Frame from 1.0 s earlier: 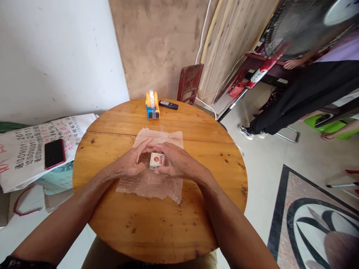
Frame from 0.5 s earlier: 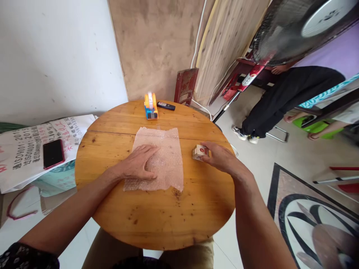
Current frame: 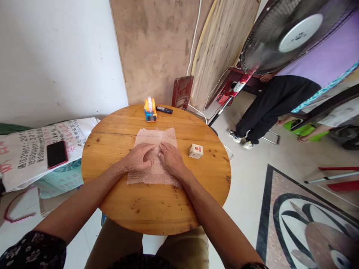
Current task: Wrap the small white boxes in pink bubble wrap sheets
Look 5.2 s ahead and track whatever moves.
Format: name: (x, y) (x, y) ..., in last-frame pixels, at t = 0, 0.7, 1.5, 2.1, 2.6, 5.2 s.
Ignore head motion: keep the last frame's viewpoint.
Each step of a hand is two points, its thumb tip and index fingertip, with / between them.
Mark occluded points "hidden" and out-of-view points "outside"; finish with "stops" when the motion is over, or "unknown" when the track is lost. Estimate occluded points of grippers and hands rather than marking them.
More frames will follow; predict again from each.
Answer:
right hand: (159, 154)/(158, 146) (160, 154)/(158, 146) (165, 151)/(160, 146) (167, 148)/(162, 142) (194, 153)/(193, 140) (135, 153)/(137, 150)

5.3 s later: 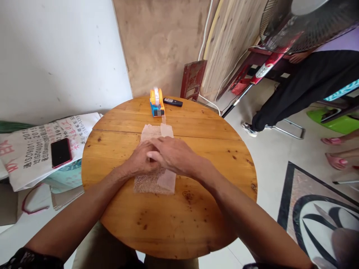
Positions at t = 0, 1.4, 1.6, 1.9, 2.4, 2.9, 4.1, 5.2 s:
pink bubble wrap sheet: (155, 160) (165, 163) (165, 164) (165, 161) (167, 160) (167, 164) (164, 151) (164, 154)
left hand: (161, 161)/(165, 149) (163, 162)/(165, 149) (163, 162)/(166, 145) (163, 157)/(162, 131) (162, 154)/(160, 129) (162, 154)/(164, 139) (162, 158)/(162, 147) (161, 155)/(155, 156)
right hand: (148, 153)/(151, 149) (187, 150)/(182, 145) (186, 150)/(185, 150) (189, 150)/(189, 149) (173, 162)/(164, 144) (183, 161)/(184, 163) (176, 149)/(175, 152) (176, 153)/(177, 150)

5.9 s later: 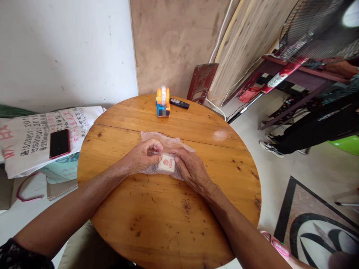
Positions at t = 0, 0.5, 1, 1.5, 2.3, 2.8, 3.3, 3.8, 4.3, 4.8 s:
pink bubble wrap sheet: (165, 155) (161, 153) (161, 151) (165, 151) (168, 151) (175, 151) (176, 150) (176, 150) (179, 157) (178, 156)
left hand: (162, 158)/(160, 153) (163, 158)/(160, 152) (155, 156)/(152, 151) (151, 166)/(141, 159) (157, 158)/(156, 157) (160, 164)/(163, 160) (165, 163)/(169, 163) stops
right hand: (176, 158)/(169, 152) (166, 167)/(168, 166) (165, 170)/(164, 165) (163, 169)/(164, 164) (163, 169)/(160, 163) (165, 169)/(163, 156) (167, 171)/(168, 142) (169, 173)/(169, 142) (172, 147)/(165, 149) (194, 161)/(195, 157)

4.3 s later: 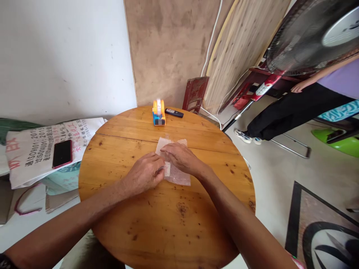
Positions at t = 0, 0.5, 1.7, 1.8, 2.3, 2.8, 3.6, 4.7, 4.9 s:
pink bubble wrap sheet: (173, 161) (172, 161) (164, 158) (163, 159) (163, 158) (163, 157) (164, 158) (164, 157) (163, 160)
left hand: (161, 168)/(164, 171) (160, 167)/(164, 170) (162, 169)/(166, 168) (163, 170)/(166, 167) (162, 167)/(164, 161) (162, 168)/(164, 165) (162, 168)/(166, 167) (161, 169)/(166, 164) (160, 168)/(158, 160)
right hand: (166, 153)/(160, 155) (187, 165)/(189, 162) (168, 162)/(169, 150) (171, 164)/(169, 151) (173, 171)/(165, 150) (170, 156)/(165, 156) (164, 145)/(169, 141) (163, 139)/(169, 141) (162, 146)/(166, 147)

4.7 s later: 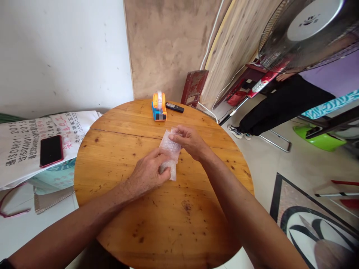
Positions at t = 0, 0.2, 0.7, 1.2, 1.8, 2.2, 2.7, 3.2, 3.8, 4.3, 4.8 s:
small white box with red print: (167, 167) (166, 167) (167, 172) (166, 175) (167, 174) (164, 170) (167, 171) (166, 170) (165, 171) (167, 177) (167, 174)
pink bubble wrap sheet: (169, 155) (168, 158) (168, 173) (166, 177) (167, 170) (164, 167) (166, 169) (165, 168) (163, 168) (166, 174) (166, 172)
left hand: (166, 167)/(171, 162) (165, 167)/(162, 158) (165, 169)/(166, 163) (160, 180)/(167, 169) (165, 167)/(164, 167) (164, 162)/(162, 163) (169, 166)/(168, 159) (167, 161)/(164, 159) (167, 163)/(168, 159) (168, 168)/(171, 165) (168, 165)/(170, 166)
right hand: (169, 136)/(174, 138) (169, 144)/(173, 145) (170, 175)/(168, 178) (169, 181)/(163, 182) (169, 158)/(169, 162) (162, 178)/(167, 145) (166, 172)/(170, 144) (167, 168)/(172, 142) (171, 162)/(172, 146) (172, 164)/(170, 154) (172, 158)/(168, 157)

